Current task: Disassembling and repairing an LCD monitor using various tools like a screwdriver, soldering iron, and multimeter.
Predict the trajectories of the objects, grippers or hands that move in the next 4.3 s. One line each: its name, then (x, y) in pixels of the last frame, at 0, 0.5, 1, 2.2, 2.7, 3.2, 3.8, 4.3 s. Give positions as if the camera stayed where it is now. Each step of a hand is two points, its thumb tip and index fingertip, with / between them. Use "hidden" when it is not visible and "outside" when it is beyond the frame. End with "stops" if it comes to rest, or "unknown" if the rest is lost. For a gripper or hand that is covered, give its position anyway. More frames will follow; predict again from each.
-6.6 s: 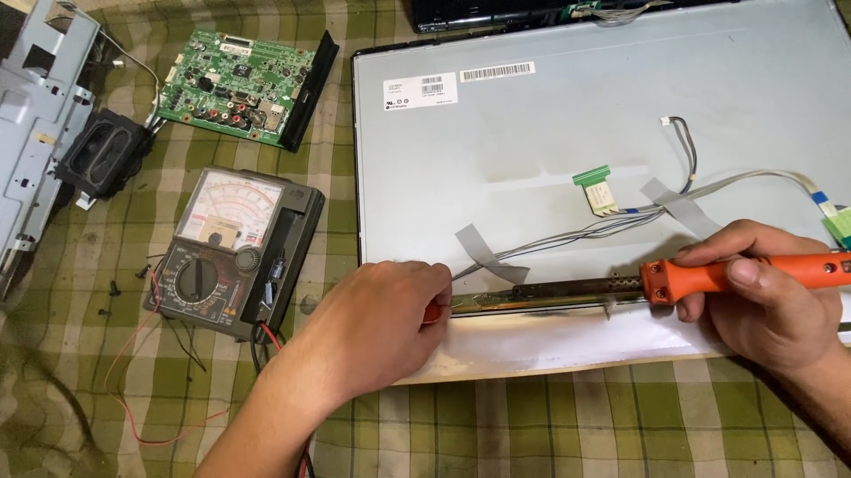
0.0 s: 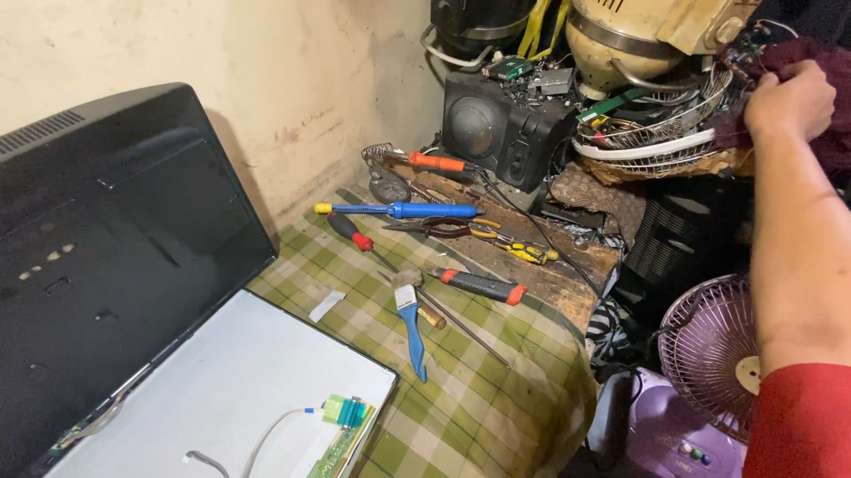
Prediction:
yellow-handled cutting pliers: (489, 235) (489, 235) (489, 235) hidden (233, 431) outside outside outside
right hand: (768, 80)/(777, 80) (823, 30)/(798, 46) outside (483, 188)/(487, 186) (229, 445)/(222, 467) outside outside outside

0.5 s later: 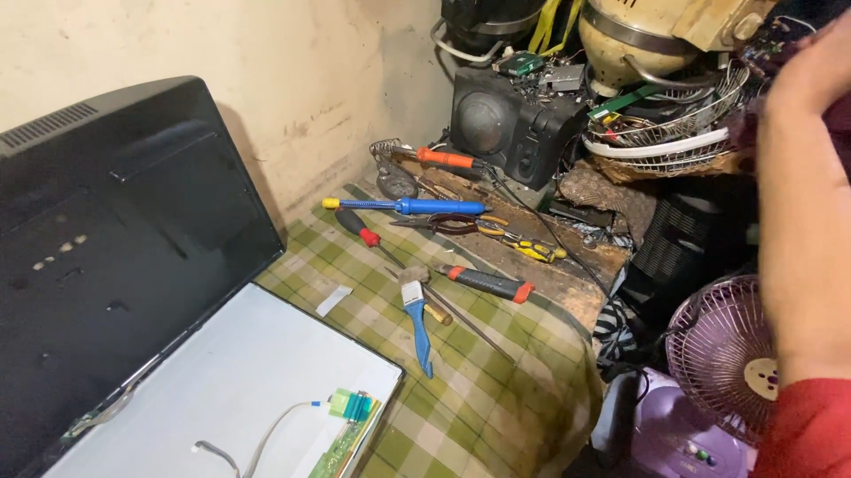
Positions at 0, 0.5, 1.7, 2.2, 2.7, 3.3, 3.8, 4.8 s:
yellow-handled cutting pliers: (497, 231) (497, 231) hidden (241, 424) outside outside outside outside
right hand: (840, 27)/(813, 44) outside (490, 186)/(494, 184) (238, 438)/(232, 459) outside outside outside outside

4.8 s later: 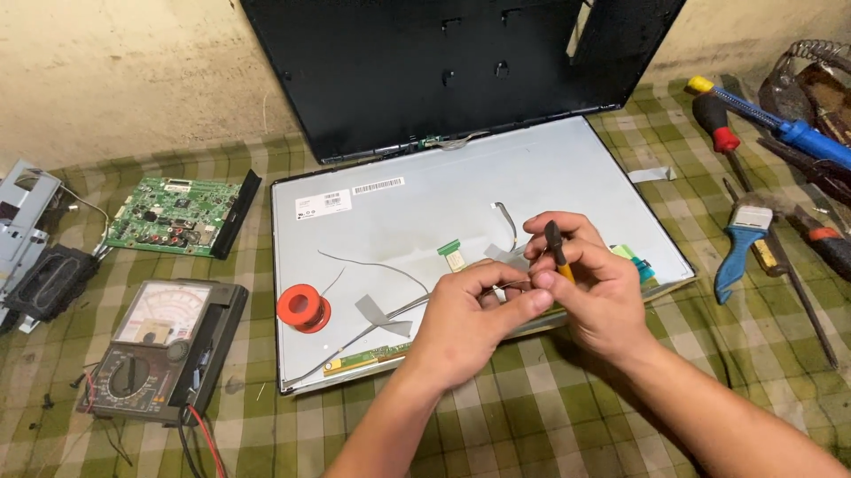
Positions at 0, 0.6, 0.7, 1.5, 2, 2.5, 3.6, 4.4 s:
orange soldering iron: (800, 118) (800, 118) (800, 118) (800, 118) (800, 118) (800, 118) (800, 118) outside
yellow-handled cutting pliers: (558, 252) (558, 240) (561, 237) (680, 181) (689, 217) stops
thin strand of wire: (392, 270) (371, 260) (360, 260) hidden hidden hidden hidden hidden
left hand: (547, 297)/(538, 290) (514, 285)/(526, 283) (510, 283)/(519, 282) (229, 218)/(240, 226) (275, 252)/(288, 260) (273, 251)/(288, 258) (260, 246)/(262, 235) (250, 250)/(247, 231)
right hand: (536, 274)/(538, 272) (537, 263)/(538, 263) (538, 260)/(539, 262) (674, 181)/(684, 178) (417, 300)/(392, 272) (341, 290)/(344, 275) (629, 125)/(614, 122) outside

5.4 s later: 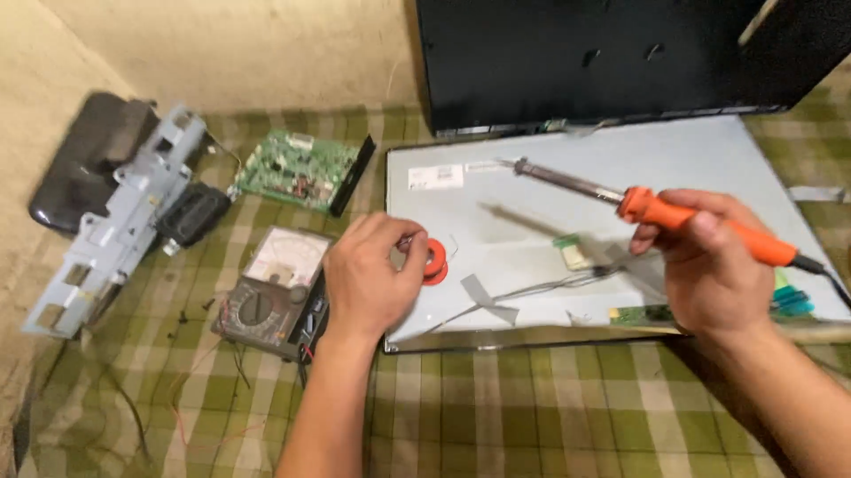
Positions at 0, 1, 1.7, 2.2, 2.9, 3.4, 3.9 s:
orange soldering iron: (645, 207) (584, 261) stops
left hand: (420, 238)/(420, 239) (426, 253)/(425, 260) (426, 253)/(423, 261) (427, 253)/(425, 261) stops
right hand: (705, 225)/(678, 200) (639, 283)/(619, 261) stops

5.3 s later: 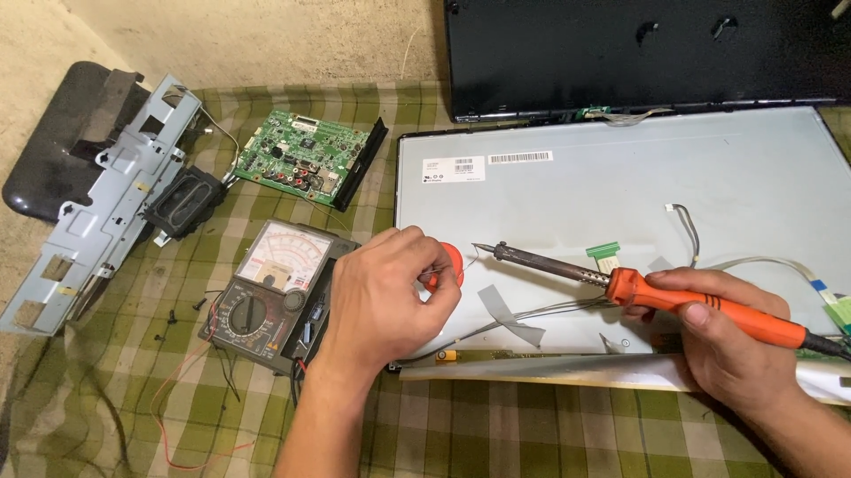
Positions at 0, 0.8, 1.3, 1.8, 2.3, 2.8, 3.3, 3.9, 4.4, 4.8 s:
orange soldering iron: (630, 288) (632, 289) (631, 290) (631, 288) (630, 289) (633, 286) (675, 263) outside outside outside
left hand: (438, 271)/(442, 280) (441, 273)/(441, 282) (441, 271)/(441, 279) (443, 272)/(443, 279) (446, 273)/(445, 279) (445, 278)/(445, 283) (459, 268)/(461, 280) (412, 230)/(414, 206) (406, 224)/(412, 215) (503, 285)/(499, 282)
right hand: (687, 309)/(661, 280) (685, 308)/(661, 283) (685, 307)/(659, 283) (683, 306)/(658, 282) (684, 305)/(661, 282) (681, 303)/(657, 281) (735, 284)/(699, 258) outside outside unknown

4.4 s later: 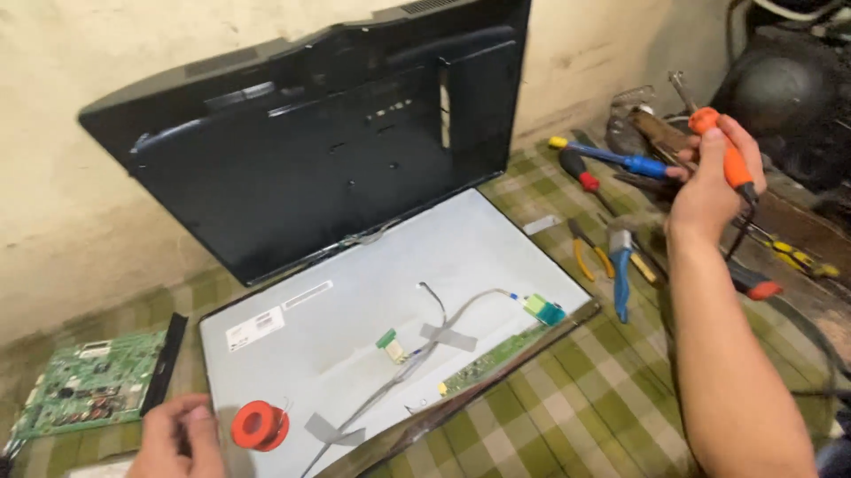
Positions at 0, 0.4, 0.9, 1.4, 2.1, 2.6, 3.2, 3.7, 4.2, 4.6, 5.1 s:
orange soldering iron: (709, 127) (586, 207) (428, 310) (420, 368) (450, 366) (466, 365) (469, 388) (458, 389) (468, 393) (444, 402) (444, 403)
thin strand of wire: hidden hidden (196, 476) (189, 475) (179, 473) outside outside stops
left hand: (199, 411)/(205, 399) (275, 427)/(276, 424) (325, 463)/(325, 462) outside outside outside outside outside outside outside outside

